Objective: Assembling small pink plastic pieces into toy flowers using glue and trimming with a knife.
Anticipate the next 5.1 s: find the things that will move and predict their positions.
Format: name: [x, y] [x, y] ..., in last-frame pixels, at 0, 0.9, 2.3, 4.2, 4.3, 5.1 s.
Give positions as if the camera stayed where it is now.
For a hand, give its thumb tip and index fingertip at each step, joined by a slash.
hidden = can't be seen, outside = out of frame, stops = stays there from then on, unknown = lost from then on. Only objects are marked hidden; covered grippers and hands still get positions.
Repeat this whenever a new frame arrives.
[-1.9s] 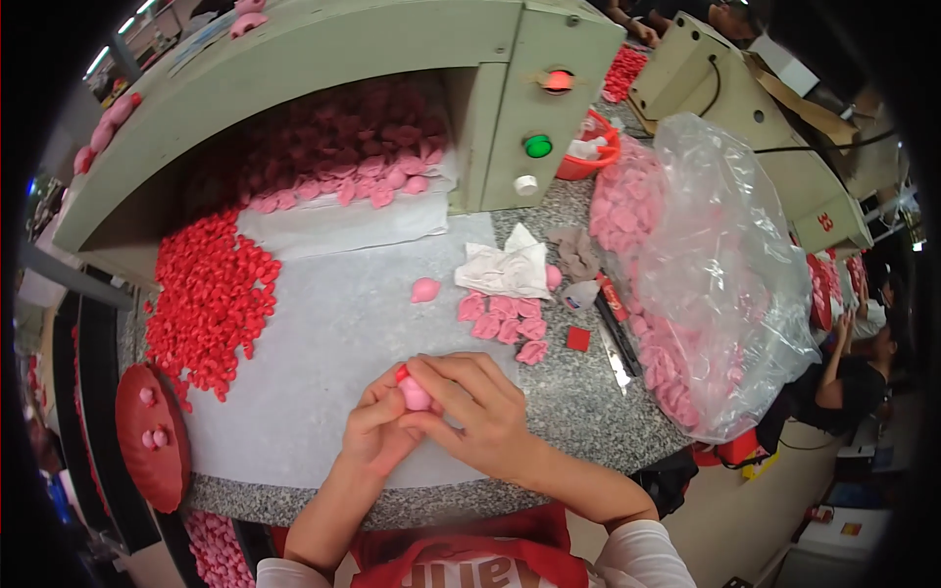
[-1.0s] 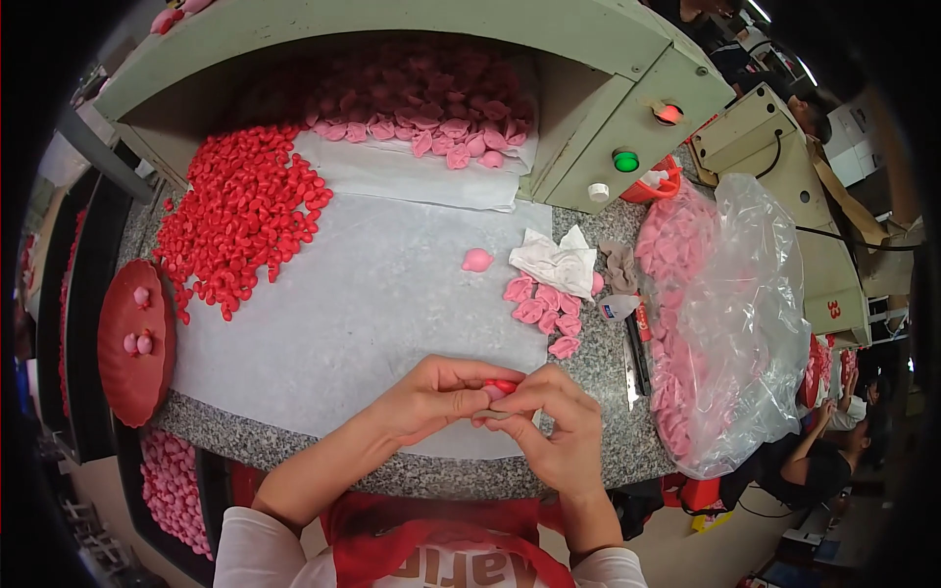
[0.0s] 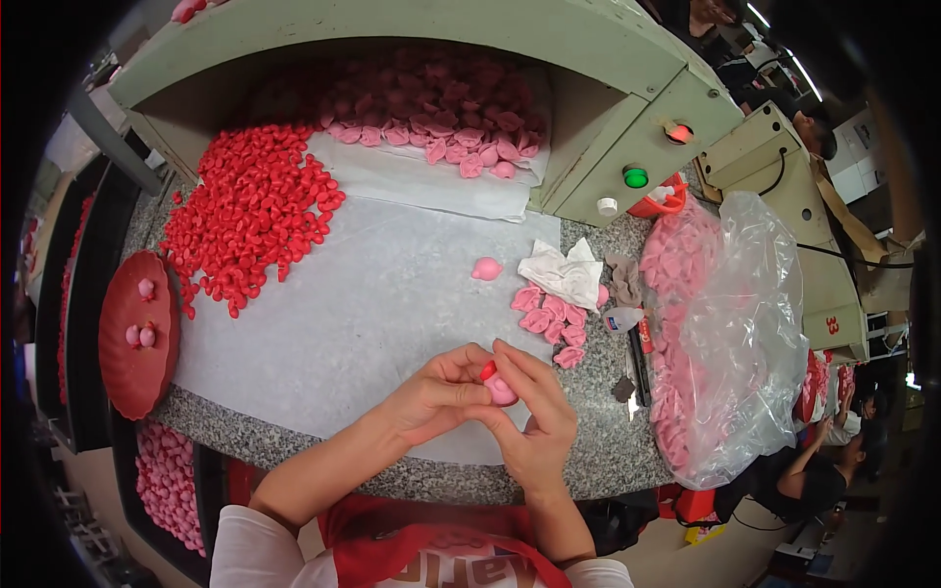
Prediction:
right hand: [476, 404]/[499, 356] [496, 393]/[502, 370] [508, 388]/[530, 366] [467, 406]/[498, 335] [466, 407]/[499, 333] [485, 413]/[483, 346]

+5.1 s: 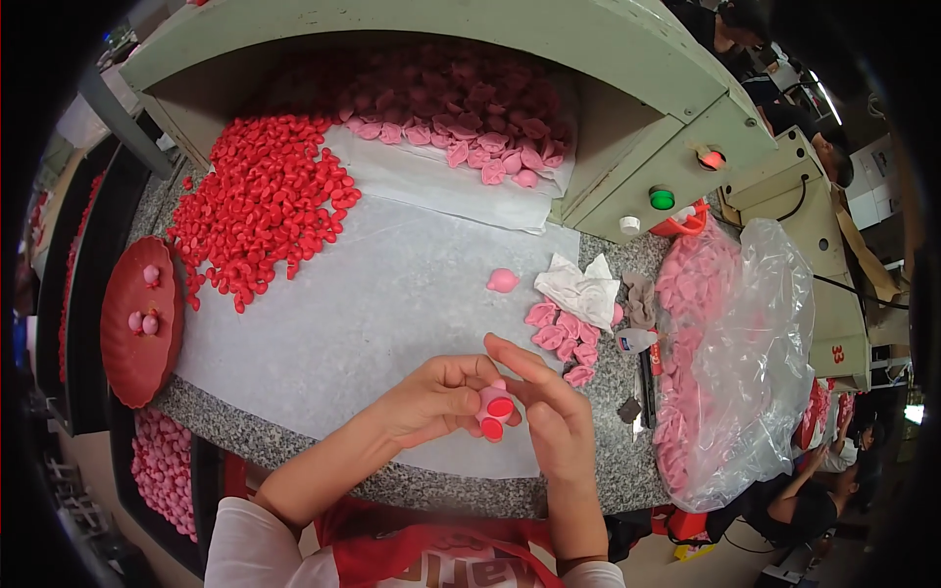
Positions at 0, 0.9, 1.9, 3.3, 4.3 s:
pink plastic toy with red parts: [496, 409] [512, 393] [503, 418] [500, 424] [514, 394]
left hand: [484, 399]/[504, 383] [514, 455]/[511, 333] [504, 482]/[539, 370] [503, 438]/[534, 396] [497, 405]/[520, 352]
right hand: [493, 433]/[496, 365] [488, 406]/[507, 363] [470, 413]/[493, 394] [462, 411]/[485, 395] [493, 395]/[512, 359]

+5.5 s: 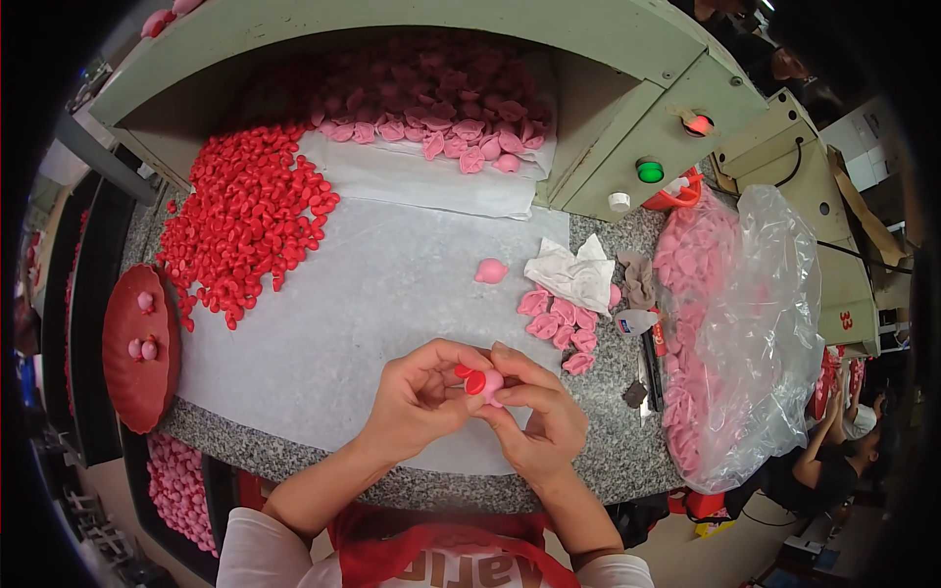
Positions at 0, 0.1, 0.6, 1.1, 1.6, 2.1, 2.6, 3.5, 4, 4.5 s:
pink plastic toy with red parts: [484, 384] [484, 384] [483, 384] [483, 370] [478, 369] [478, 372] [480, 377] [490, 395] [482, 394] [629, 446]
left hand: [478, 398]/[484, 365] [477, 400]/[483, 367] [478, 395]/[484, 368] [483, 390]/[467, 366] [484, 383]/[481, 350] [477, 381]/[479, 358] [484, 385]/[482, 366] [489, 412]/[494, 369] [484, 419]/[489, 379] [616, 447]/[632, 425]
right hand: [475, 403]/[503, 392] [473, 408]/[500, 395] [474, 403]/[501, 383] [498, 384]/[506, 351] [501, 374]/[495, 349] [497, 373]/[492, 358] [499, 374]/[492, 362] [449, 444]/[502, 320] [454, 446]/[497, 318] [605, 481]/[649, 393]

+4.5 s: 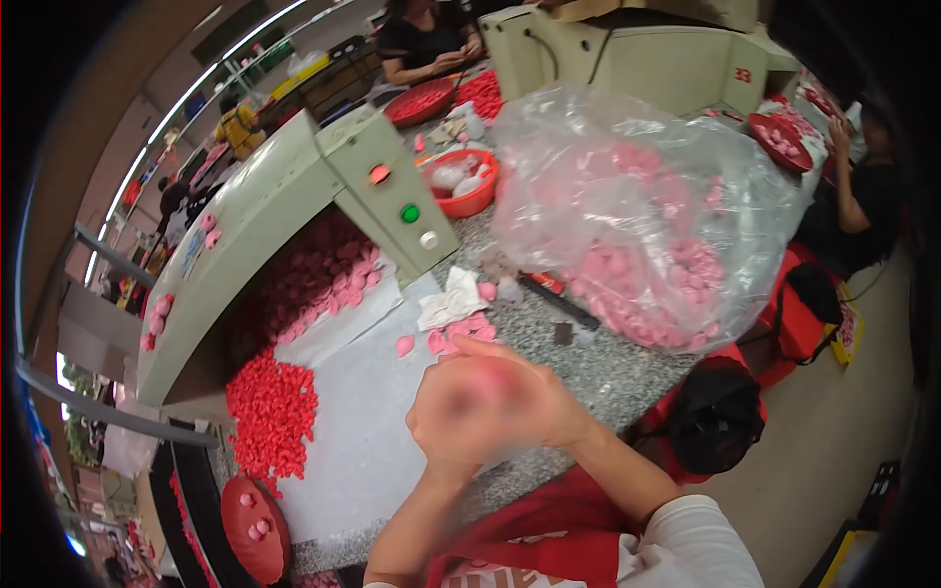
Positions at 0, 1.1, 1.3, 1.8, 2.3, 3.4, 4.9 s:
pink plastic toy with red parts: [494, 382] [720, 314] [720, 313] [718, 307] [681, 357] [438, 416] [440, 415]
left hand: [502, 390]/[477, 368] [716, 322]/[723, 304] [715, 322]/[723, 302] [712, 314]/[721, 294] [671, 370]/[684, 341] [424, 420]/[426, 406] [428, 422]/[430, 406]
right hand: [485, 417]/[462, 342] [732, 325]/[717, 280] [732, 323]/[717, 278] [727, 318]/[715, 275] [688, 371]/[676, 313] [445, 419]/[426, 398] [450, 422]/[430, 403]

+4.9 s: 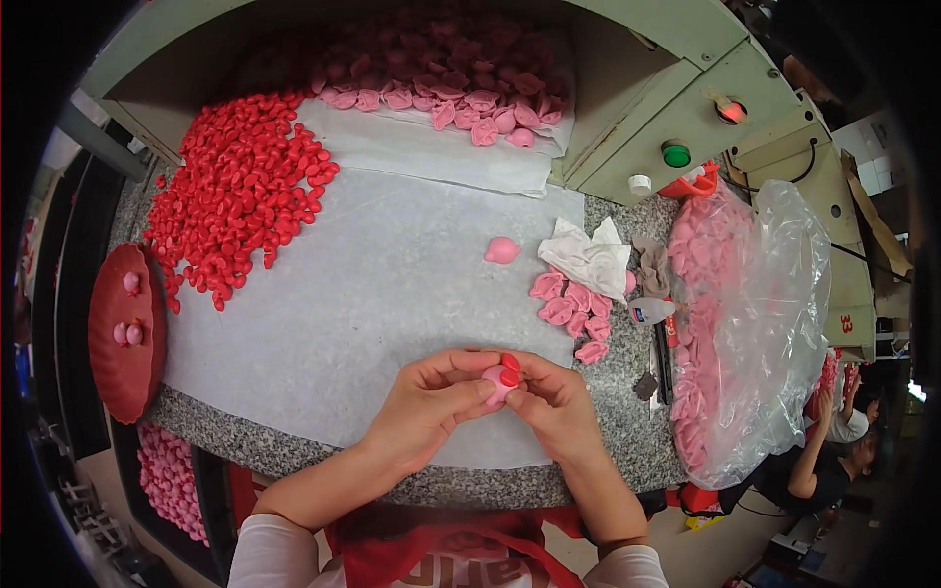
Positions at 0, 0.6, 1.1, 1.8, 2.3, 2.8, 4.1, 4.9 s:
left hand: [485, 382]/[496, 359] [485, 382]/[497, 357] [490, 392]/[498, 360] [489, 387]/[490, 359] [484, 386]/[488, 358] [477, 382]/[485, 353] [469, 370]/[481, 346] [481, 399]/[487, 370]

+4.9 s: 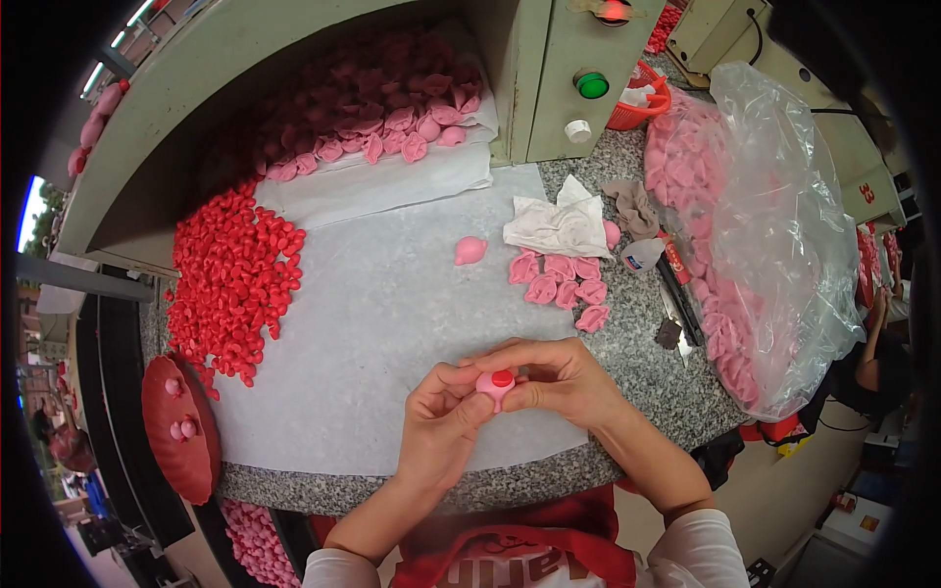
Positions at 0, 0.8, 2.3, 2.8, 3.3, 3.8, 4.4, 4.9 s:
pink plastic toy with red parts: [494, 385] [489, 381] [490, 382] [466, 374] [475, 379] [493, 375] [494, 382] [498, 375]
left hand: [483, 400]/[480, 372] [482, 393]/[480, 368] [476, 394]/[475, 362] [464, 391]/[423, 342] [472, 391]/[427, 349] [494, 393]/[481, 360] [487, 395]/[482, 376] [468, 382]/[455, 333]
right hand: [502, 408]/[478, 366] [494, 408]/[474, 371] [505, 397]/[470, 357] [492, 407]/[475, 350] [494, 398]/[485, 355] [504, 390]/[487, 350] [501, 392]/[483, 360] [518, 387]/[494, 355]

